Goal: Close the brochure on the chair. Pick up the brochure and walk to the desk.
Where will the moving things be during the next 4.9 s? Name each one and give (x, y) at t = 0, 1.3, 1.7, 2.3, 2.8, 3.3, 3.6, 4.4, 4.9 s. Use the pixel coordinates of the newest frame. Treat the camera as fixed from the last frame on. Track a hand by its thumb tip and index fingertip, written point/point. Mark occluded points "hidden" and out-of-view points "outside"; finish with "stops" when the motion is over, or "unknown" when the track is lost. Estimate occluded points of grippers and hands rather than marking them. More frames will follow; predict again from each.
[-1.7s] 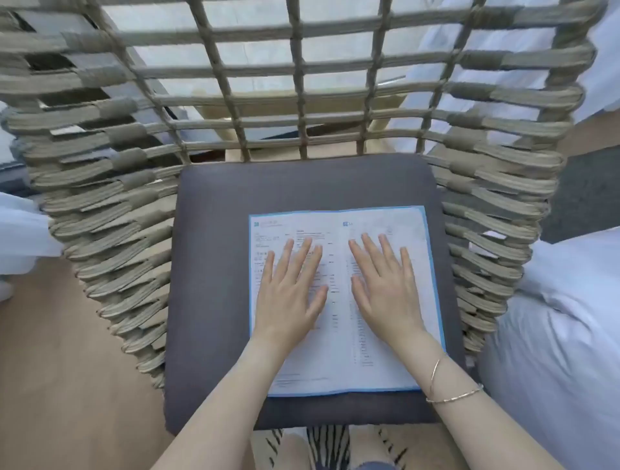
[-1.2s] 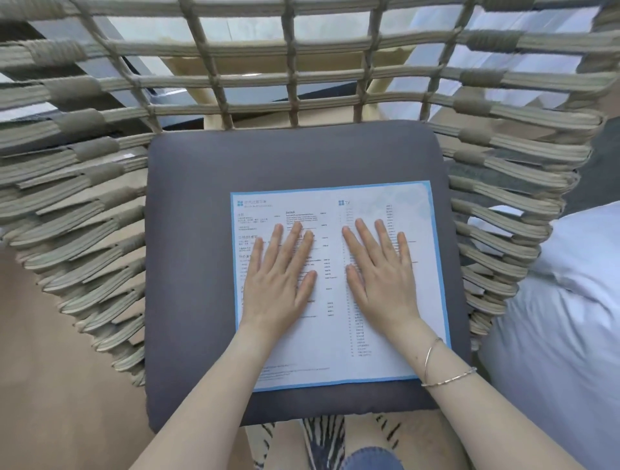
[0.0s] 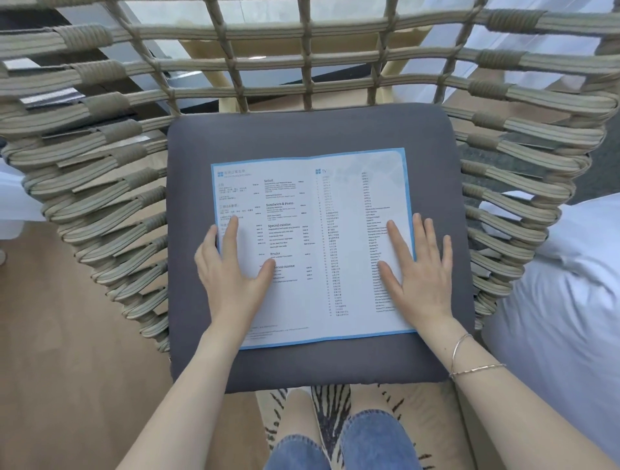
white brochure with blue border: (315, 246) (358, 248) (390, 239) (361, 243) stops
left hand: (269, 261)/(234, 220) (340, 250)/(341, 191) (413, 233)/(398, 182) (361, 248)/(357, 217) (348, 209)/(338, 174) (341, 192)/(333, 164) (320, 196)/(311, 164) (349, 284)/(343, 252) (337, 287)/(322, 249)
right hand: (385, 257)/(395, 221) (386, 257)/(395, 221) (438, 226)/(436, 196) (388, 241)/(389, 208) (380, 199)/(380, 163) (350, 185)/(352, 156) (374, 183)/(382, 150) (358, 276)/(360, 241) (384, 277)/(391, 241)

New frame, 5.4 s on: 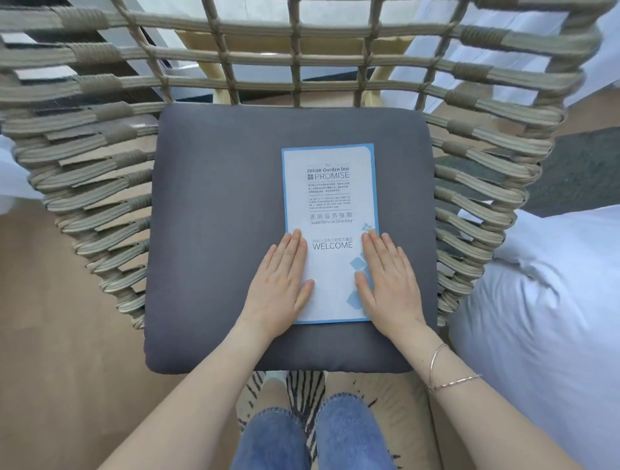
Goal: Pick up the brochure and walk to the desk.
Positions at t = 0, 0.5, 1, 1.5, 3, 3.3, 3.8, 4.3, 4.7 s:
left hand: (309, 276)/(300, 240) (310, 249)/(298, 209) (304, 251)/(302, 201) unknown
right hand: (360, 270)/(367, 235) (348, 242)/(365, 207) (380, 237)/(392, 192) unknown

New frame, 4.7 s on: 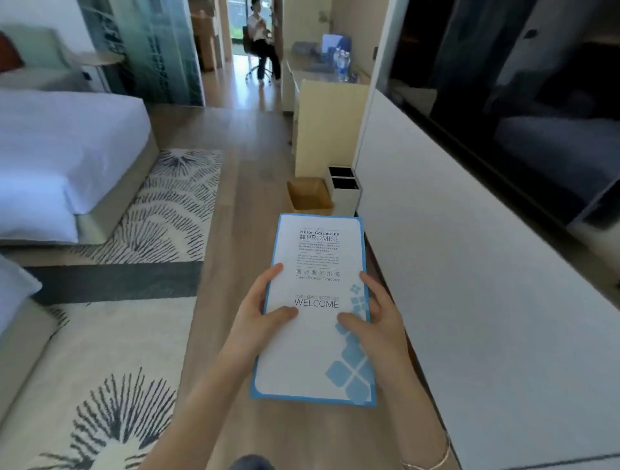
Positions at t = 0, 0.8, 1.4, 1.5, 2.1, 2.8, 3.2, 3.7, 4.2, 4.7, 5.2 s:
white brochure with blue border: (317, 302) (235, 149) (244, 92) (243, 92) (239, 64) (248, 49) (243, 44) (251, 39) (269, 34) (290, 35) (302, 39)
left hand: (293, 311)/(284, 268) (223, 153)/(215, 135) (236, 94)/(230, 81) (236, 93)/(229, 82) (232, 65)/(229, 56) (243, 49)/(239, 44) (238, 44)/(235, 39) (246, 39)/(244, 34) (265, 33)/(265, 29) (286, 34)/(290, 31) (300, 41)/(305, 35)
right hand: (340, 321)/(355, 277) (249, 156)/(254, 136) (253, 97)/(258, 83) (252, 97)/(256, 84) (245, 69)/(250, 60) (253, 52)/(256, 45) (247, 46)/(250, 40) (254, 41)/(258, 37) (272, 38)/(276, 33) (290, 40)/(296, 35) (301, 40)/(306, 37)

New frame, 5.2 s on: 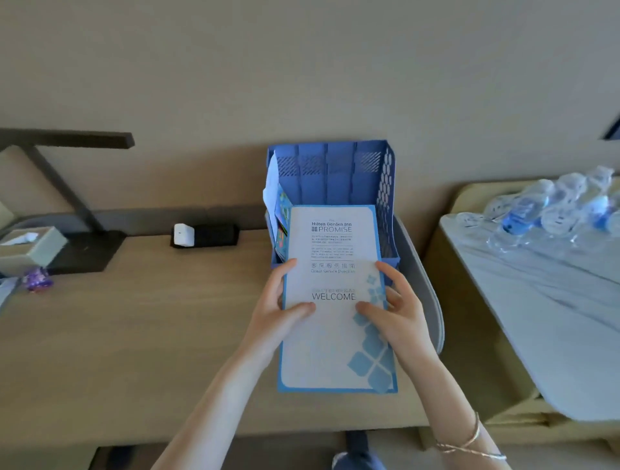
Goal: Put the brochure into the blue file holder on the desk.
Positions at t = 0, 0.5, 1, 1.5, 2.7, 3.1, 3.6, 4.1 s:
white brochure with blue border: (335, 296) (339, 272) (327, 207) (308, 191) (281, 210) (282, 209) (282, 211) (291, 206)
left hand: (310, 310)/(298, 265) (314, 288)/(306, 254) (308, 223)/(300, 193) (302, 211)/(297, 182) (296, 245)/(290, 223) (298, 244)/(293, 222) (299, 242)/(290, 224) (304, 237)/(289, 219)
right hand: (356, 303)/(375, 268) (358, 278)/(364, 245) (348, 220)/(350, 188) (325, 204)/(322, 173) (298, 220)/(288, 193) (300, 219)/(289, 192) (301, 221)/(291, 193) (313, 212)/(307, 187)

